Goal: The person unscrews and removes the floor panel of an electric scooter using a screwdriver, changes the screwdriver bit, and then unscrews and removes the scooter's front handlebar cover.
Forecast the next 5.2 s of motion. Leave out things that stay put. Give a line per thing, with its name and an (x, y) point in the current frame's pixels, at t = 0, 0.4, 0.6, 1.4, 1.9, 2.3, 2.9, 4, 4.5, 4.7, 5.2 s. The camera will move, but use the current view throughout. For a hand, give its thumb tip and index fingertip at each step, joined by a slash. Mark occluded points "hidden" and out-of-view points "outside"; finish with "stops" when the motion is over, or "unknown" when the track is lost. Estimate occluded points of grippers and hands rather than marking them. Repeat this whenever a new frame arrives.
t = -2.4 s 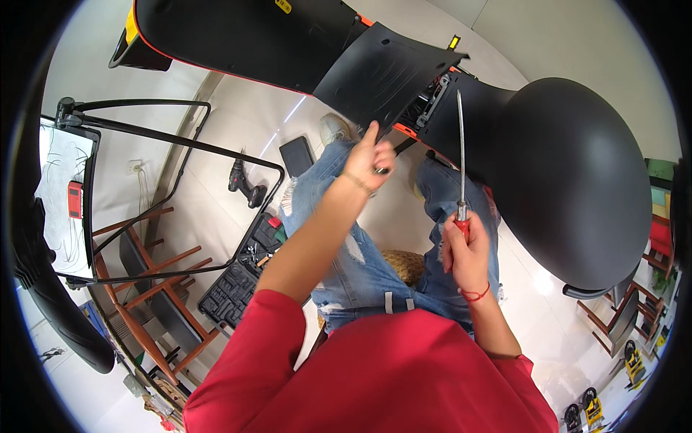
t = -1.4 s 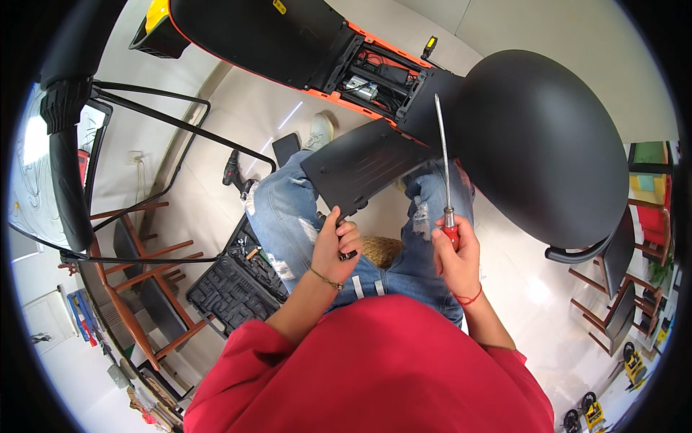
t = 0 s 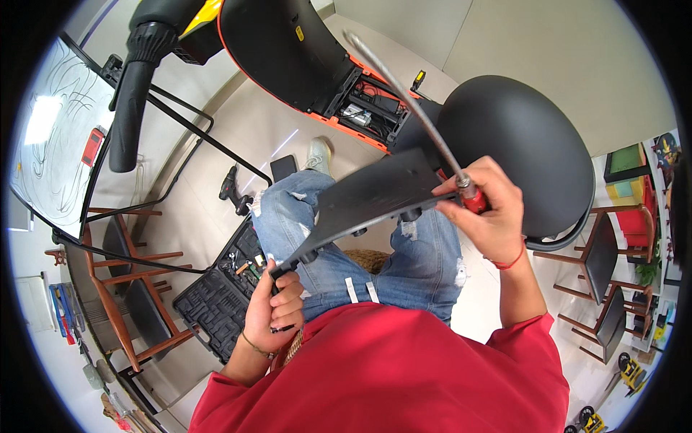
black plastic floor panel: (370, 200) (466, 136) (602, 206) (490, 322) (475, 290) (476, 271) (470, 273) stops
long red-handled screwdriver: (432, 135) (657, 133) hidden (512, 323) (460, 287) hidden hidden hidden (452, 276) (459, 274) hidden
black L-shaped bit driver: (278, 312) (303, 293) (338, 295) (355, 271) (344, 260) (354, 241) (319, 220) (333, 230) (349, 226) (357, 227) (375, 244)
metal screwdriver bit: hidden hidden hidden (366, 260) (365, 244) (365, 231) (330, 205) hidden hidden hidden (360, 214)
left hand: (271, 263)/(277, 287) (303, 270)/(314, 290) (344, 270)/(359, 271) (376, 259)/(385, 256) (358, 249)/(366, 249) (364, 230)/(372, 232) (330, 209)/(336, 205) (333, 211)/(350, 215) (340, 204)/(356, 212) (346, 207)/(360, 214) (366, 220)/(377, 223)
right hand: (442, 204)/(451, 183) (609, 155)/(620, 143) unknown

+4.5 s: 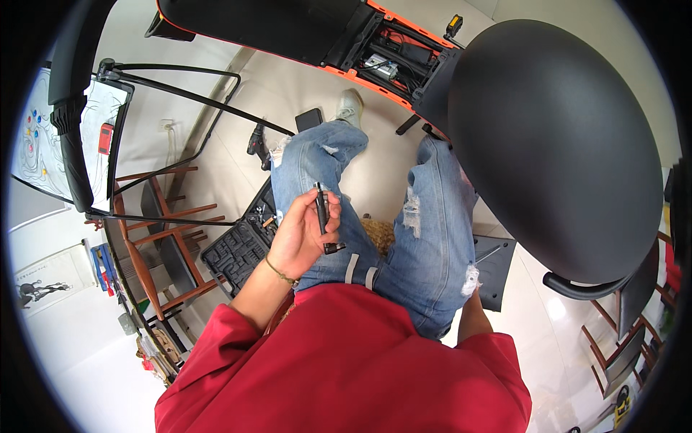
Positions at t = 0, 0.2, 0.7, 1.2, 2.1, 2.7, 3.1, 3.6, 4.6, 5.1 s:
black L-shaped bit driver: (322, 216) (330, 220) (349, 241) (360, 254) (362, 264) (357, 252) (357, 243) (357, 236) (394, 129) (421, 112)
metal screwdriver bit: hidden hidden (335, 205) (326, 214) (310, 245) (327, 220) (334, 216) (336, 216) hidden hidden
left hand: (314, 191)/(334, 200) (319, 195)/(336, 204) (341, 213)/(353, 219) (314, 197)/(329, 196) (325, 255)/(321, 249) (314, 201)/(346, 222) (324, 195)/(339, 223) (333, 196)/(333, 223) (405, 112)/(404, 129) (428, 105)/(427, 113)
right hand: (461, 266)/(461, 268) (472, 263)/(471, 262) (348, 266)/(364, 247) (370, 271)/(366, 253) (384, 261)/(373, 258) (357, 263)/(351, 253) (357, 257)/(357, 253) (350, 244)/(359, 243) (386, 133)/(396, 143) (414, 113)/(421, 121)

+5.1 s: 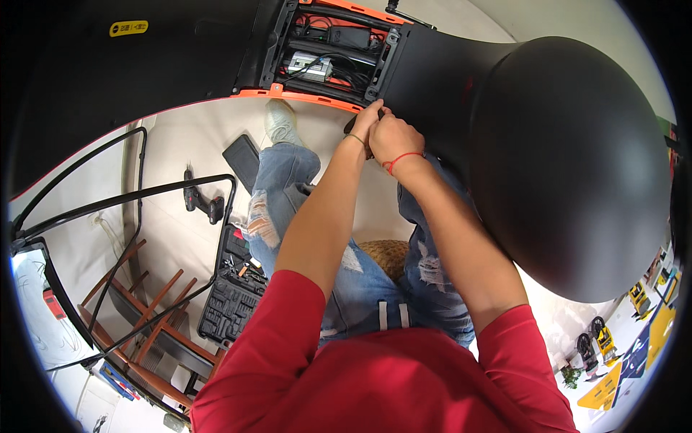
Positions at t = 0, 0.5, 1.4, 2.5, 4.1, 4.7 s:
black L-shaped bit driver: (381, 116) (381, 113) (381, 107) (378, 104) (389, 246) (414, 298)
left hand: (383, 101)/(385, 112) (378, 100)/(390, 112) (372, 102)/(379, 113) (368, 105)/(381, 107) (365, 83)/(366, 100) (387, 306)/(398, 292)
right hand: (379, 126)/(385, 129) (384, 117)/(387, 121) (378, 112)/(383, 119) (381, 109)/(386, 119) (397, 258)/(387, 268) (421, 316)/(406, 312)

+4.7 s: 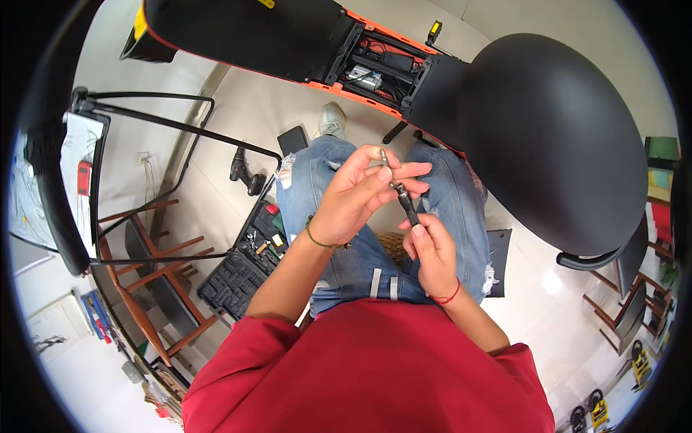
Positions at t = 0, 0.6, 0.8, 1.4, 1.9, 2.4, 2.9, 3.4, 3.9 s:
black L-shaped bit driver: (410, 210) (400, 260) (402, 272) (400, 263) (400, 241) (400, 195) (406, 121) (415, 120) (409, 126)
metal screwdriver bit: (384, 159) (373, 226) (379, 242) (371, 221) (367, 190) (385, 175) hidden hidden hidden
left hand: (385, 169)/(395, 163) (385, 238)/(374, 227) (391, 257)/(375, 243) (385, 236)/(371, 227) (371, 191)/(387, 197) (381, 153)/(397, 179) (404, 108)/(411, 117) (416, 113)/(420, 120) (409, 119)/(416, 126)
right hand: (414, 228)/(402, 227) (408, 274)/(399, 261) (409, 283)/(400, 265) (408, 276)/(397, 263) (408, 260)/(396, 256) (404, 208)/(407, 196) (405, 126)/(413, 127) (412, 120)/(418, 127) (407, 124)/(412, 130)

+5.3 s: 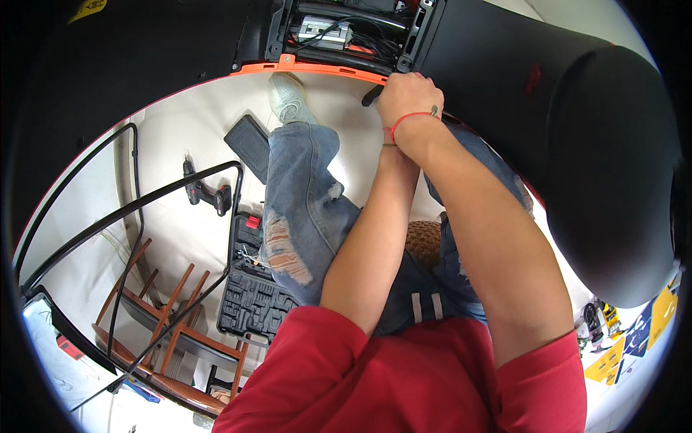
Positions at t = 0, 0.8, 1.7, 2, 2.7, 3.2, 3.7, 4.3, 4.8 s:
black L-shaped bit driver: hidden (405, 92) (463, 429) hidden hidden hidden hidden hidden hidden
metal screwdriver bit: hidden (377, 58) outside outside hidden hidden hidden hidden hidden
left hand: (397, 85)/(417, 89) (390, 73)/(410, 74) outside outside unknown
right hand: (393, 95)/(395, 97) (403, 100)/(399, 89) (509, 396)/(487, 393) unknown

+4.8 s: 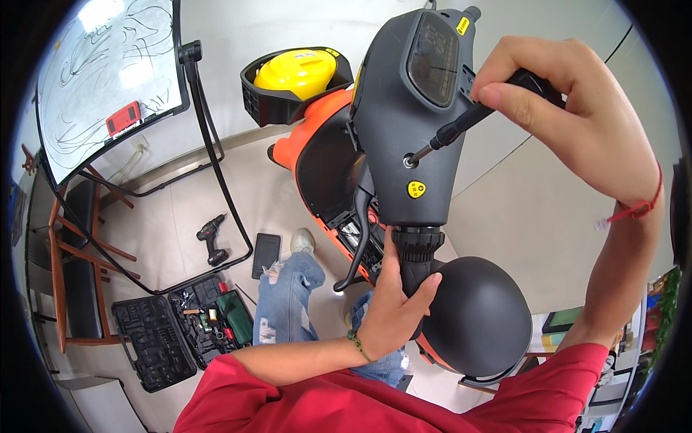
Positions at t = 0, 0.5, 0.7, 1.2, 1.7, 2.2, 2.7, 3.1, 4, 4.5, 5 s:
black L-shaped bit driver: (476, 115) (471, 110) (473, 114) (355, 362) (313, 386) (300, 365) (305, 357) hidden hidden hidden hidden
metal screwdriver bit: (422, 154) (422, 148) (424, 155) (296, 361) hidden hidden hidden hidden hidden hidden hidden
dark grey scooter handlebar: (418, 103) (419, 100) (419, 100) (404, 228) (404, 228) (404, 228) (404, 228) hidden hidden hidden hidden
left hand: (435, 279)/(397, 227) (438, 275)/(400, 223) (437, 276)/(400, 222) (281, 396)/(304, 360) (304, 381)/(307, 373) (295, 363)/(293, 372) (204, 325)/(211, 327) (204, 356)/(206, 358) (214, 344)/(215, 342) (220, 356)/(213, 355) (219, 354)/(216, 350)
right hand: (493, 90)/(500, 97) (484, 88)/(499, 93) (481, 79)/(503, 86) (390, 374)/(371, 352) (313, 379)/(309, 378) (305, 365)/(304, 368) (287, 327)/(289, 332) (255, 310)/(260, 315) (240, 330)/(244, 328) (234, 331)/(237, 337) (236, 333)/(234, 339)

